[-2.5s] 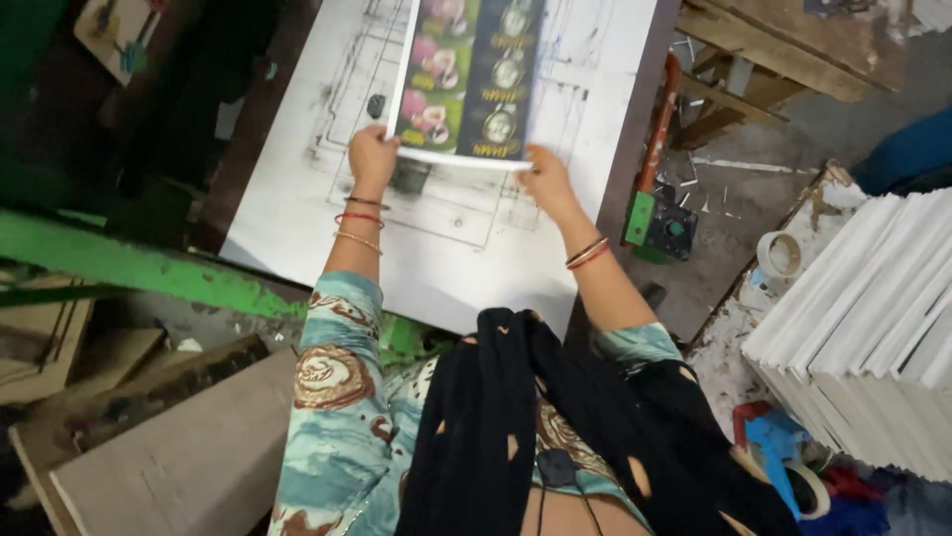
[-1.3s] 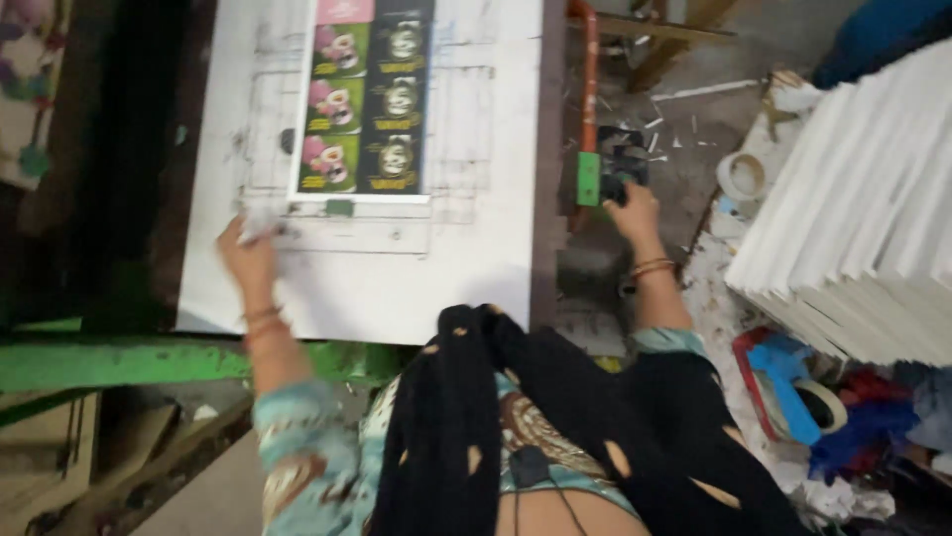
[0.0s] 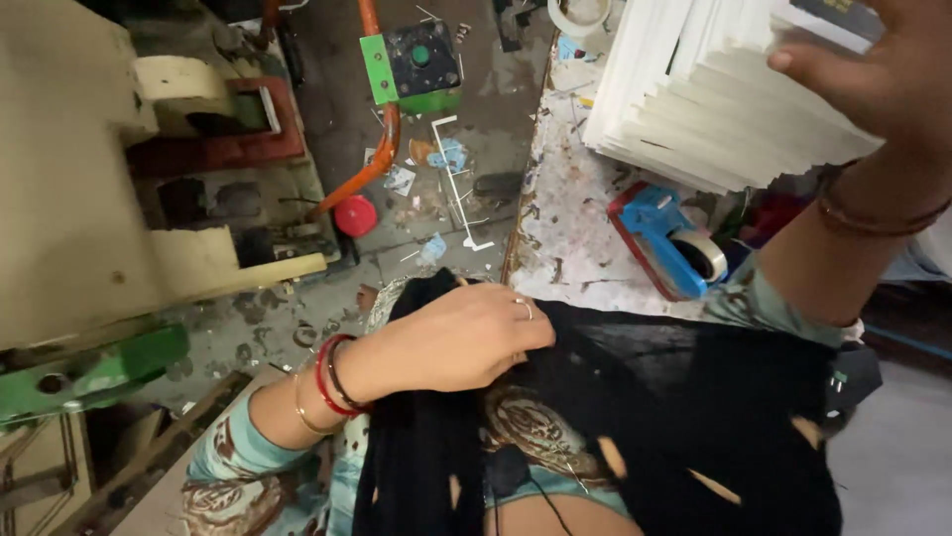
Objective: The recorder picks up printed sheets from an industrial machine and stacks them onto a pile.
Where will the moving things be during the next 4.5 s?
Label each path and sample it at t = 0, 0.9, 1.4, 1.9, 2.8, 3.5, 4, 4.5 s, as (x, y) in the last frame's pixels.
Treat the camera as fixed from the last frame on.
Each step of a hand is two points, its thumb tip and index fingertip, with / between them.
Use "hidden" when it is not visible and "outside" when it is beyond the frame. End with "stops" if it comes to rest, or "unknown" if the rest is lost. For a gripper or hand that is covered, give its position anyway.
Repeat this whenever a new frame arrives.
printed sheet with pink, green and black panels: (836, 15) (836, 15) (836, 15) (836, 15) outside outside outside outside
left hand: (520, 365)/(528, 346) outside unknown
right hand: (783, 58)/(804, 11) (762, 45)/(765, 8) (777, 35)/outside (774, 16)/outside outside (741, 43)/(737, 23) (529, 200)/(532, 183) (656, 155)/(722, 104)

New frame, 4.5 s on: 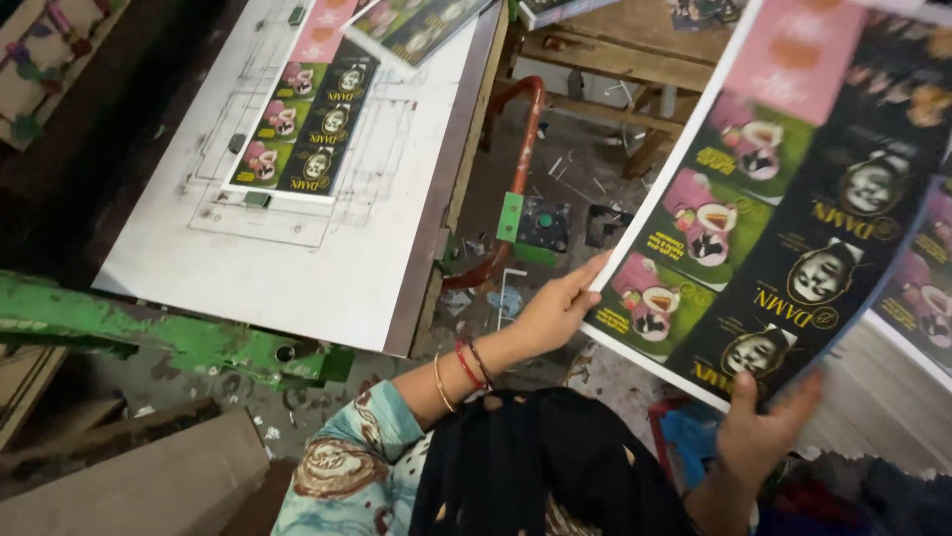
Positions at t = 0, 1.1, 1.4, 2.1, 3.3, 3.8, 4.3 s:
printed sheet with pink, green and black panels: (803, 171) (342, 98) (249, 111) (79, 362) (22, 347) (78, 96) (287, 163)
left hand: (595, 298)/(613, 252) (342, 292)/(327, 289) (321, 313)/(307, 322) (292, 309)/(287, 308) (289, 310)/(289, 310) (251, 353)/(236, 329) (364, 315)/(358, 283)
right hand: (743, 378)/(808, 364) (464, 275)/(475, 253) (433, 283)/(439, 268) (396, 285)/(396, 279) (371, 278)/(369, 270) (337, 254)/(343, 224) (456, 239)/(457, 233)

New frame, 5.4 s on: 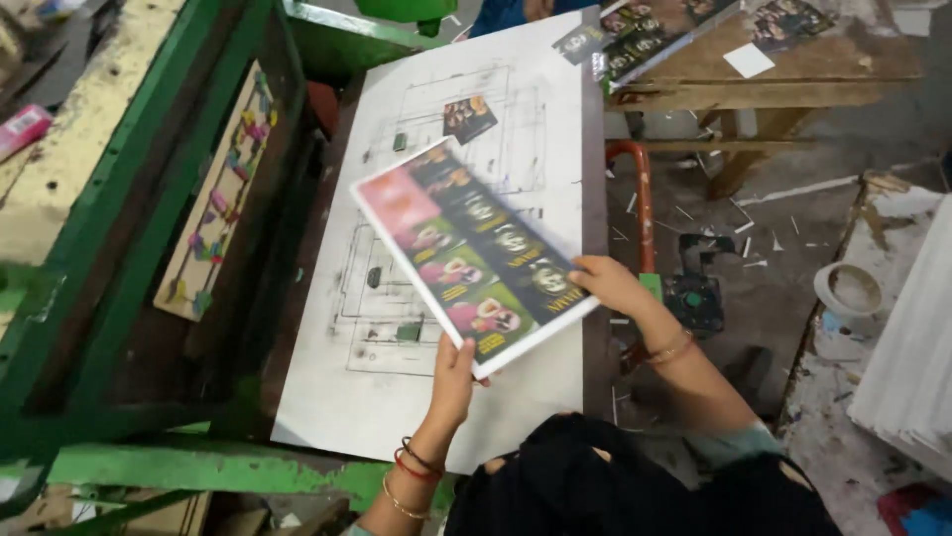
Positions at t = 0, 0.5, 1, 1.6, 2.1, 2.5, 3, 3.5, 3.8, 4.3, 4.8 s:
printed sheet with pink, green and black panels: (469, 246) (517, 191) (448, 203) (463, 216) (463, 220) (454, 218) (443, 220) (450, 218) stops
left hand: (471, 337)/(470, 319) (478, 280)/(480, 263) (410, 309)/(407, 308) (410, 322)/(400, 322) (406, 327)/(399, 329) (390, 323)/(387, 321) (378, 323)/(375, 318) (345, 378)/(327, 369) (320, 432)/(302, 422) (375, 509)/(361, 495) outside
right hand: (575, 271)/(574, 260) (600, 253)/(603, 244) (522, 307)/(523, 276) (562, 343)/(555, 325) (699, 294)/(698, 284) (699, 321)/(719, 297) (684, 332)/(707, 304) (680, 332)/(700, 305) (681, 325)/(700, 296) (685, 308)/(701, 281) (691, 305)/(705, 283)

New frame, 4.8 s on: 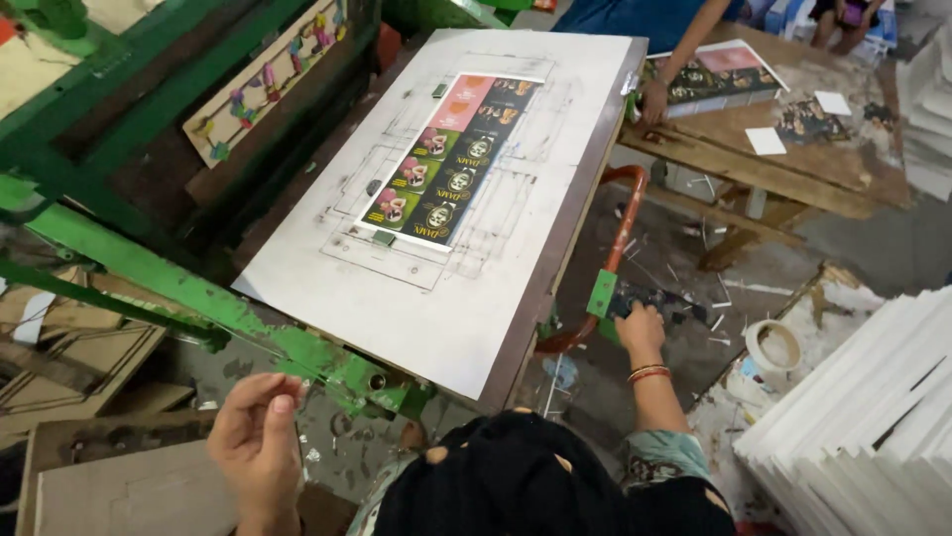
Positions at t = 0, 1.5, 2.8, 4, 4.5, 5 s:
left hand: (280, 398)/(273, 379) (463, 382)/(469, 366) (577, 443)/(588, 422) (576, 440)/(587, 421) (573, 434)/(584, 416) (585, 431)/(597, 412)
right hand: (614, 317)/(634, 303) (619, 373)/(618, 346) (932, 486)/(924, 441) (919, 471)/(906, 435) (934, 470)/(929, 440) (921, 465)/(932, 438)

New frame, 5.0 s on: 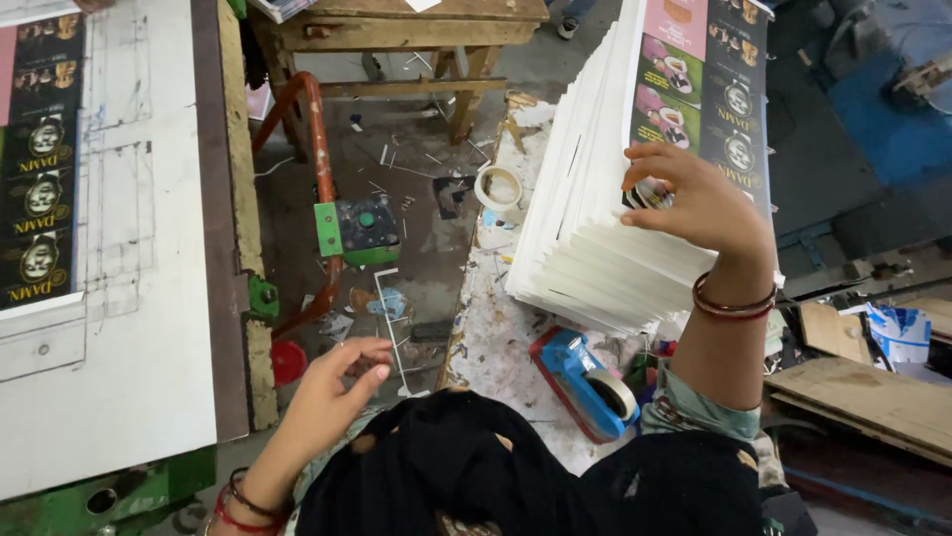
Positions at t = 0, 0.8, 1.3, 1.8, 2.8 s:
printed sheet with pink, green and black panels: (702, 97) (585, 175) (569, 107) (495, 121) outside
left hand: (384, 370)/(389, 343) (491, 329)/(507, 288) (500, 309)/(498, 266) (406, 298)/(407, 280) outside
right hand: (628, 217)/(627, 189) (492, 344)/(500, 332) (610, 299)/(655, 299) (538, 315)/(573, 307) (58, 311)/(74, 306)

